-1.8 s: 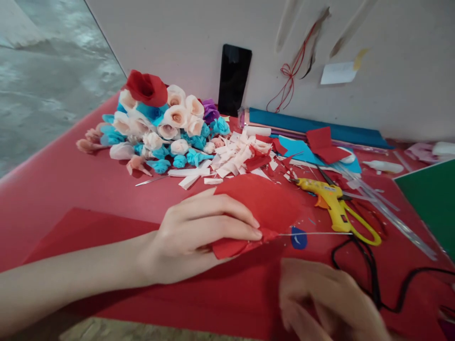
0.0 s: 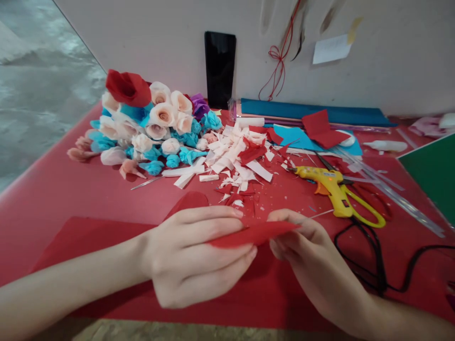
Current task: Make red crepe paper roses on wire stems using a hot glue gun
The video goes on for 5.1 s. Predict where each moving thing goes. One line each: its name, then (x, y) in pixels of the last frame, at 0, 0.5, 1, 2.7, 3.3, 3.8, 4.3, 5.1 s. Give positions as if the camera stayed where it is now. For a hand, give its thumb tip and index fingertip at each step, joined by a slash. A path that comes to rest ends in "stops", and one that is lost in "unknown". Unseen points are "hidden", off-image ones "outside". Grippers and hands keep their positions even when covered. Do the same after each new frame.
red crepe paper rose on wire stem: (249, 234) (233, 189) (219, 151) (197, 133) (232, 184) (238, 200) (239, 181) (233, 182)
right hand: (276, 225)/(275, 240) (314, 175)/(323, 196) (333, 147)/(332, 152) (300, 138)/(309, 147) (253, 223)/(241, 191) (246, 236)/(238, 220) (251, 219)/(243, 206) (242, 222)/(241, 223)

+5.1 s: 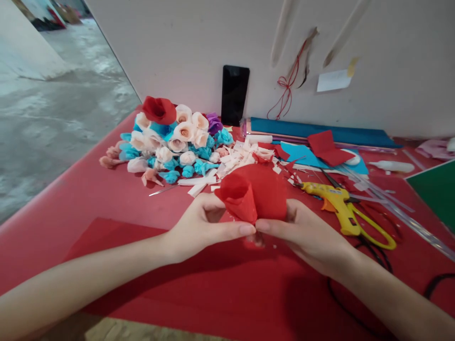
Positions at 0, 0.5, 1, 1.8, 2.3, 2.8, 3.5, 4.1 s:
red crepe paper rose on wire stem: (249, 195) (239, 189) (234, 188) (232, 191) (230, 192) (226, 191) (248, 208) (248, 230)
left hand: (253, 229)/(258, 235) (239, 218)/(247, 216) (239, 217)/(243, 212) (240, 225)/(243, 217) (243, 219)/(250, 206) unknown
right hand: (256, 231)/(254, 232) (253, 228)/(245, 239) (249, 224)/(246, 236) (251, 232)/(247, 243) (247, 231)/(248, 242) (248, 233)/(246, 238) (267, 225)/(272, 236) (267, 239)/(280, 247)

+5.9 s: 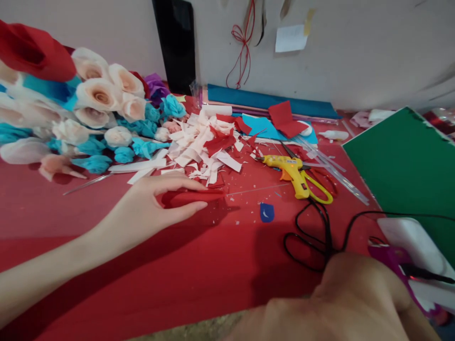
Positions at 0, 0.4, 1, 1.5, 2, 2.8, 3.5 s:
red crepe paper rose on wire stem: (193, 197) (188, 189) (184, 189) (188, 194) (192, 202) (198, 197) (194, 195)
yellow hot glue gun: (292, 171) (292, 171) (292, 171) (292, 171) (292, 171) (292, 171) (296, 159)
left hand: (195, 201)/(198, 191) (198, 192)/(198, 182) (196, 194)/(194, 186) (201, 197)/(203, 190) (203, 202)/(209, 190) (203, 200)/(201, 190) (201, 197)/(201, 191)

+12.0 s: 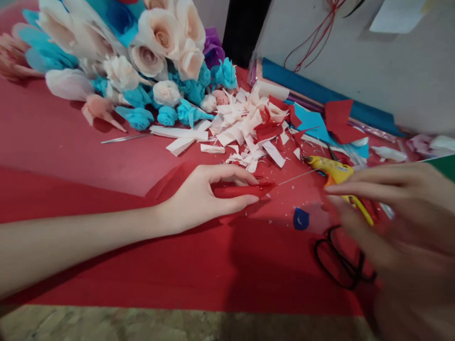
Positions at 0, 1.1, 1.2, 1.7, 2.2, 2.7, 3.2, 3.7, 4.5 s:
red crepe paper rose on wire stem: (240, 191) (239, 194) (238, 193) (239, 188) (240, 192) (245, 202) (244, 189) stops
left hand: (256, 197)/(256, 184) (253, 202)/(258, 194) (254, 201)/(259, 194) (256, 193)/(258, 189) (256, 199)/(260, 196) (253, 187)/(263, 197) (255, 202)/(259, 186) (250, 201)/(258, 188) (255, 204)/(260, 188)

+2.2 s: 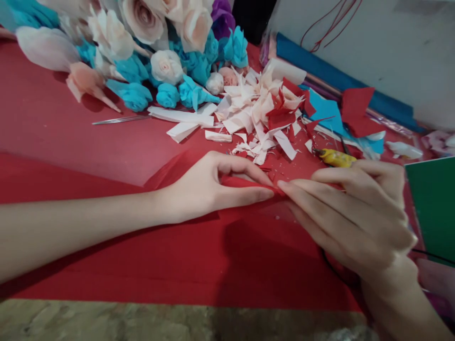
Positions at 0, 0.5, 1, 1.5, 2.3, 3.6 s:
red crepe paper rose on wire stem: (250, 186) (255, 197) (255, 183) (253, 182) (256, 185) (252, 183)
left hand: (269, 194)/(273, 191) (267, 180)/(275, 192) (267, 198)/(272, 179) (261, 196)/(271, 182) (267, 199)/(272, 181) (266, 198)/(272, 181)
right hand: (296, 196)/(287, 193) (291, 200)/(284, 199) (288, 200)/(283, 194) (297, 203)/(295, 194) (308, 200)/(310, 198) (336, 185)/(328, 184)

